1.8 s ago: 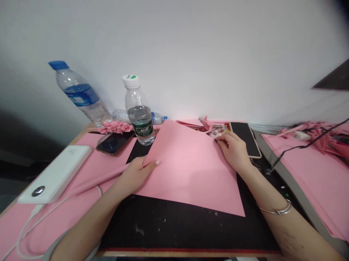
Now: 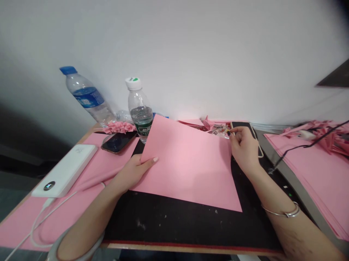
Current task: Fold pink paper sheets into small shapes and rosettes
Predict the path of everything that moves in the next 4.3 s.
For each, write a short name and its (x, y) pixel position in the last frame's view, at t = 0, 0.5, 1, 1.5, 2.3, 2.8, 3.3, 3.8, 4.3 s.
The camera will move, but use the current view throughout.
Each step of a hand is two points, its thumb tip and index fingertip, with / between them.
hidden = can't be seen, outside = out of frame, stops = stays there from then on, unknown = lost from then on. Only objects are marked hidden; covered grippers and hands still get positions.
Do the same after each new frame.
right hand: (232, 135)/(232, 131) (221, 139)/(218, 141) (180, 182)/(176, 185) (184, 174)/(181, 180) (186, 178)/(183, 181) (186, 177)/(184, 180) (185, 178)/(180, 181) (180, 180)/(176, 184) (185, 178)/(181, 182)

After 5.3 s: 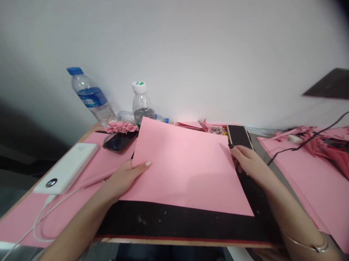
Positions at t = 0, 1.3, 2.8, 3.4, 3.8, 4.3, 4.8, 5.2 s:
pink paper sheets: (184, 167) (196, 177) (186, 173) (191, 162) (194, 161) (195, 161) (192, 167) (185, 166)
left hand: (152, 163)/(156, 161) (170, 175)/(174, 169) (175, 176)/(181, 168) (182, 168)/(185, 166) (182, 167)/(186, 160) (185, 170)/(189, 166) (183, 162)/(187, 153) (178, 159)/(182, 153)
right hand: (230, 147)/(228, 153) (232, 173)/(214, 156) (198, 169)/(208, 145) (199, 171)/(212, 147) (201, 172)/(215, 148) (200, 172)/(211, 152) (207, 156)/(204, 145) (204, 152)/(197, 151)

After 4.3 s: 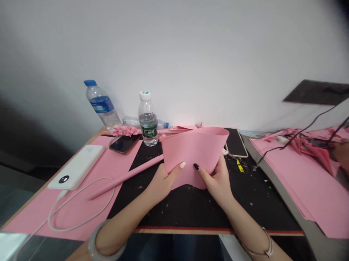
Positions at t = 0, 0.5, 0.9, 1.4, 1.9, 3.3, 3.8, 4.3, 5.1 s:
pink paper sheets: (193, 156) (190, 160) (184, 161) (178, 158) (173, 153) (183, 167) (187, 173) (188, 182) (176, 161)
left hand: (184, 162)/(188, 161) (182, 156)/(185, 149) (178, 155)/(181, 151) (171, 152)/(174, 149) (167, 149)/(169, 147) (178, 159)/(181, 156) (181, 163)/(184, 158) (182, 170)/(187, 167) (169, 153)/(172, 152)
right hand: (197, 165)/(206, 148) (201, 150)/(199, 142) (199, 148)/(194, 148) (197, 154)/(197, 161) (195, 154)/(197, 164) (200, 156)/(201, 157) (204, 149)/(205, 158) (208, 146)/(211, 156) (192, 184)/(186, 150)

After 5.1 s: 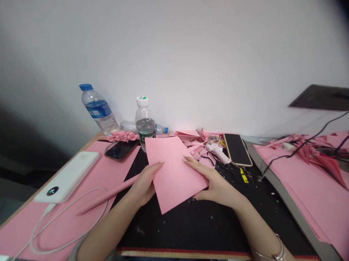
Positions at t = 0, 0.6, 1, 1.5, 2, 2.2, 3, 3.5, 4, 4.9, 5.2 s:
pink paper sheets: (174, 172) (175, 175) (182, 169) (184, 170) (177, 168) (176, 171) (178, 171) stops
left hand: (167, 163)/(170, 161) (169, 161)/(174, 160) (168, 159)/(157, 144) (174, 170)/(176, 167) (175, 169)/(178, 175) (176, 172)/(172, 185) (184, 178)/(179, 188) (183, 176)/(179, 187) (185, 178)/(182, 187) (184, 176)/(178, 188) (184, 177)/(178, 188)
right hand: (192, 200)/(186, 160) (189, 198)/(182, 168) (214, 164)/(205, 149) (204, 175)/(195, 156) (187, 206)/(178, 169) (191, 204)/(183, 163) (182, 198)/(182, 164) (184, 194)/(182, 164) (183, 192)/(179, 165) (186, 188)/(180, 166) (187, 187)/(179, 167)

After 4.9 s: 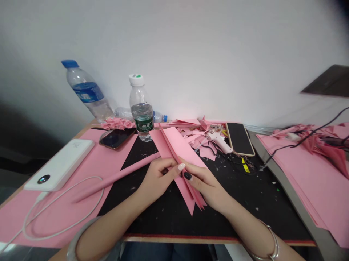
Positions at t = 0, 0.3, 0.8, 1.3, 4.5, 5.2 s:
pink paper sheets: (178, 161) (179, 161) (177, 161) (193, 147) hidden (188, 167)
left hand: (183, 165)/(177, 177) (184, 165)/(177, 177) (177, 164)/(169, 177) (161, 150)/(161, 160) unknown
right hand: (185, 177)/(179, 153) (186, 175)/(179, 155) (190, 172)/(182, 150) (234, 144)/(229, 138) (164, 152)/(157, 139) (203, 152)/(200, 145)

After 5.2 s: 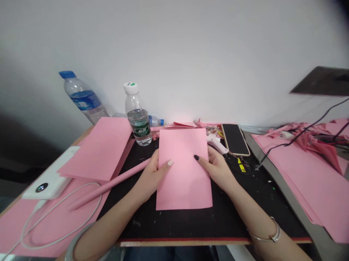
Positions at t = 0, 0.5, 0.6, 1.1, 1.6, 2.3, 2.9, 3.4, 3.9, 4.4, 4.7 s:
pink paper sheets: (184, 169) (179, 166) (176, 163) (167, 154) (166, 153) (184, 178) (184, 186) (179, 160) (179, 160) (175, 154) (175, 155)
left hand: (173, 159)/(172, 147) (165, 155)/(166, 146) (162, 153)/(162, 145) (153, 150)/(152, 143) (152, 149)/(150, 140) (173, 162)/(174, 147) (175, 165)/(179, 153) (160, 149)/(164, 141) (162, 151)/(171, 148) (159, 149)/(168, 146) (157, 148)/(168, 147)
right hand: (197, 155)/(195, 147) (198, 153)/(195, 160) (195, 154)/(195, 162) (192, 156)/(200, 167) (195, 157)/(202, 170) (202, 152)/(204, 157) (214, 143)/(214, 154) (197, 157)/(195, 152) (195, 159)/(192, 145) (188, 190)/(191, 144) (188, 181)/(191, 146)

